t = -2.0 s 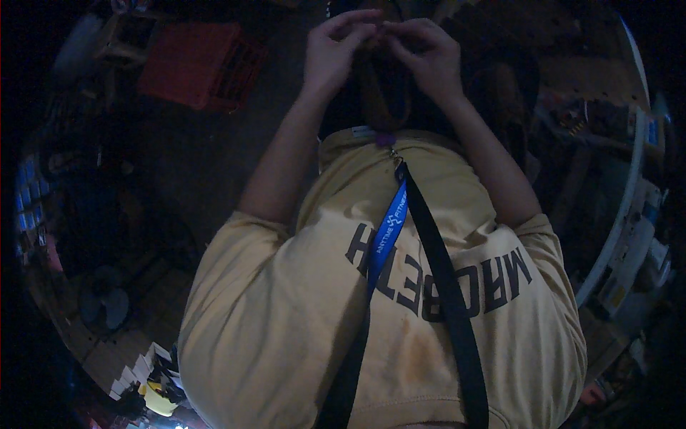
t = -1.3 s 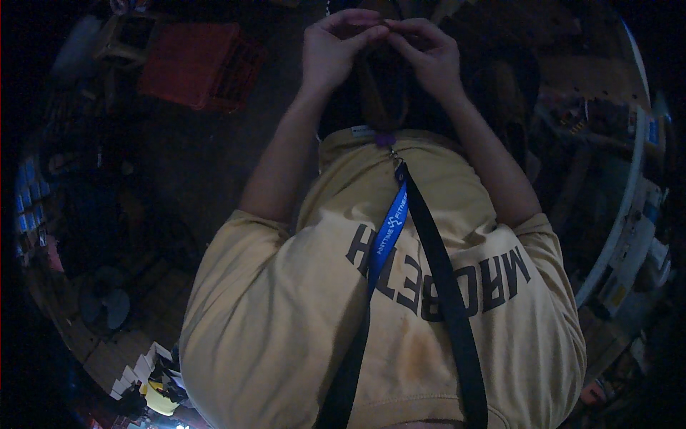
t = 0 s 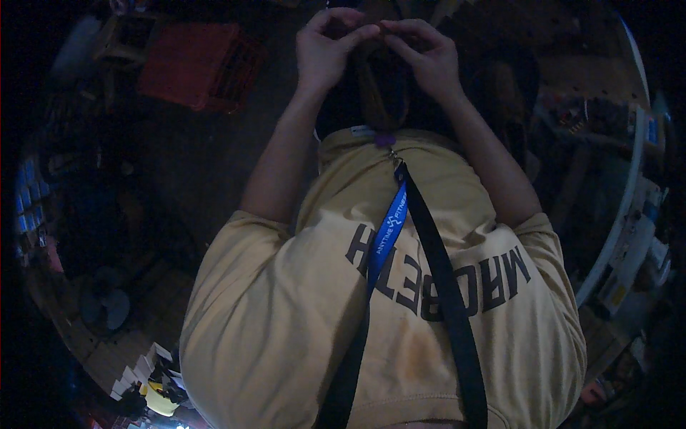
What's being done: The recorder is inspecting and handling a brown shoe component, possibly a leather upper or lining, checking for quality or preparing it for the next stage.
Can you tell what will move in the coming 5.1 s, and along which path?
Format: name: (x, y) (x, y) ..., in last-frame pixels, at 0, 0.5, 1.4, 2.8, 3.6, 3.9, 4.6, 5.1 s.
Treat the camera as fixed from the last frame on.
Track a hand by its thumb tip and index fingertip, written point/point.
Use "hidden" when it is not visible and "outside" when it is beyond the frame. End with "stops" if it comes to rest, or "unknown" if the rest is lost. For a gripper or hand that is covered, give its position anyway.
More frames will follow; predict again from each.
left hand: (374, 25)/(367, 19) (378, 28)/(372, 18) (361, 24)/(361, 10) (371, 21)/(366, 13) (384, 19)/(382, 14) stops
right hand: (386, 40)/(386, 25) (386, 38)/(391, 23) (376, 34)/(373, 21) (384, 27)/(385, 23) (411, 19)/(398, 13) (400, 18)/(395, 16) (394, 16)/(395, 18) (395, 18)/(400, 18)

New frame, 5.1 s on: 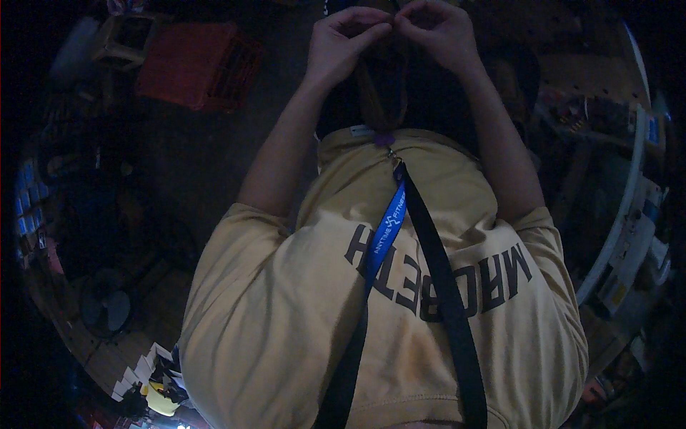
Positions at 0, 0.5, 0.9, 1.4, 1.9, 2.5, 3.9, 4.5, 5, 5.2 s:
brown leather shoe upper: (383, 66) (383, 69) (384, 69) (385, 69) (386, 69) (383, 68) (369, 59) stops
left hand: (387, 23)/(386, 17) (385, 31)/(383, 24) (386, 32)/(384, 25) (387, 36)/(387, 27) (384, 25)/(383, 19) (379, 20)/(380, 19) (364, 30)/(366, 19) (337, 27)/(345, 12) (369, 29)/(358, 6) (382, 9)/outside
right hand: (398, 17)/(403, 17) (395, 23)/(407, 14) (400, 25)/(409, 17) (404, 27)/(407, 20) (402, 27)/(404, 19) (393, 25)/(392, 14) (384, 31)/(389, 23) (352, 11)/outside (357, 36)/outside (364, 54)/outside

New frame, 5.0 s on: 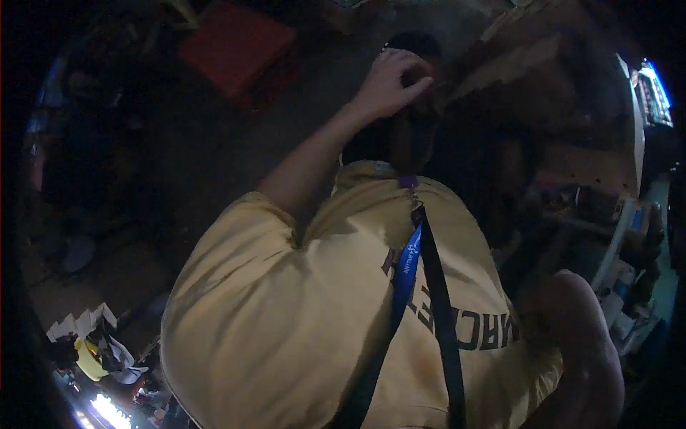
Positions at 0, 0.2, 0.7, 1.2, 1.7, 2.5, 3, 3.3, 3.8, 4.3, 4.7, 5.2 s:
brown leather shoe upper: (418, 109) (418, 110) (399, 101) (414, 118) (406, 113) (412, 121) (413, 119) (415, 117) (424, 122) stops
left hand: (428, 85)/(425, 62) (443, 72)/(433, 51) (395, 58)/(395, 46) (410, 77)/(425, 61) (406, 44)/(414, 44) (417, 76)/(433, 68) (428, 82)/(457, 64) (430, 76)/(443, 64) (429, 82)/(429, 78) (424, 79)/(425, 72) stops
right hand: (432, 89)/(457, 52) (430, 105)/(459, 66) (417, 127)/(430, 96) (443, 143)/(437, 103) (422, 87)/(421, 83) (422, 88)/(421, 80) (426, 88)/(426, 77) (428, 89)/(427, 78) (438, 86)/(444, 76) (433, 90)/(433, 82) (429, 92)/(427, 83) (429, 96)/(426, 87)

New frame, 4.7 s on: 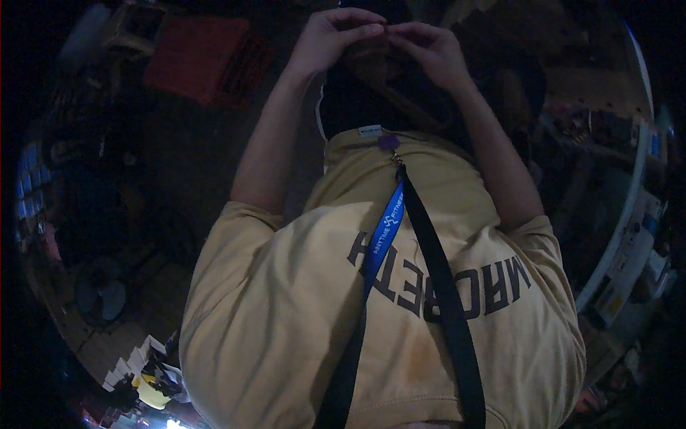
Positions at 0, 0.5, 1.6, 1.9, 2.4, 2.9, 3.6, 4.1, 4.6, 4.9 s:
right hand: (392, 40)/(387, 31) (394, 45)/(388, 36) (395, 46)/(394, 38) (395, 46)/(393, 36) (387, 46)/(387, 39) (395, 45)/(393, 38) (394, 46)/(395, 28) (397, 46)/(395, 30) (391, 46)/(391, 37) (394, 45)/(401, 35)

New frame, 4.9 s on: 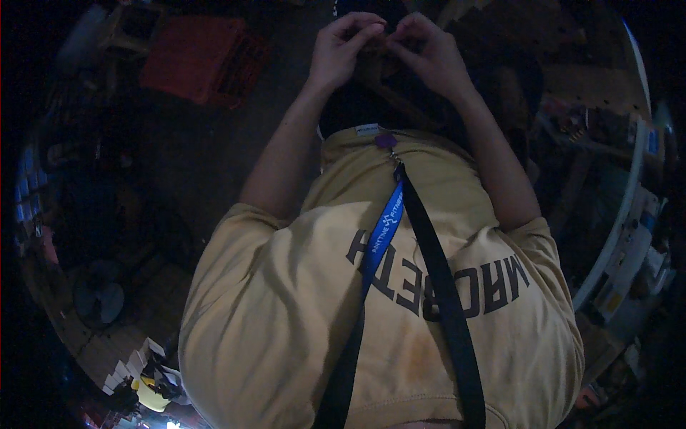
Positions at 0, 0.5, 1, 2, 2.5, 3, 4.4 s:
left hand: (380, 28)/(382, 22) (379, 28)/(381, 21) (379, 26)/(379, 20) (377, 26)/(377, 21) (376, 23)/(376, 18) (380, 25)/(379, 19) (377, 41)/(363, 31)
right hand: (392, 43)/(398, 34) (393, 44)/(394, 30) (390, 32)/(383, 22) (389, 42)/(389, 33) stops

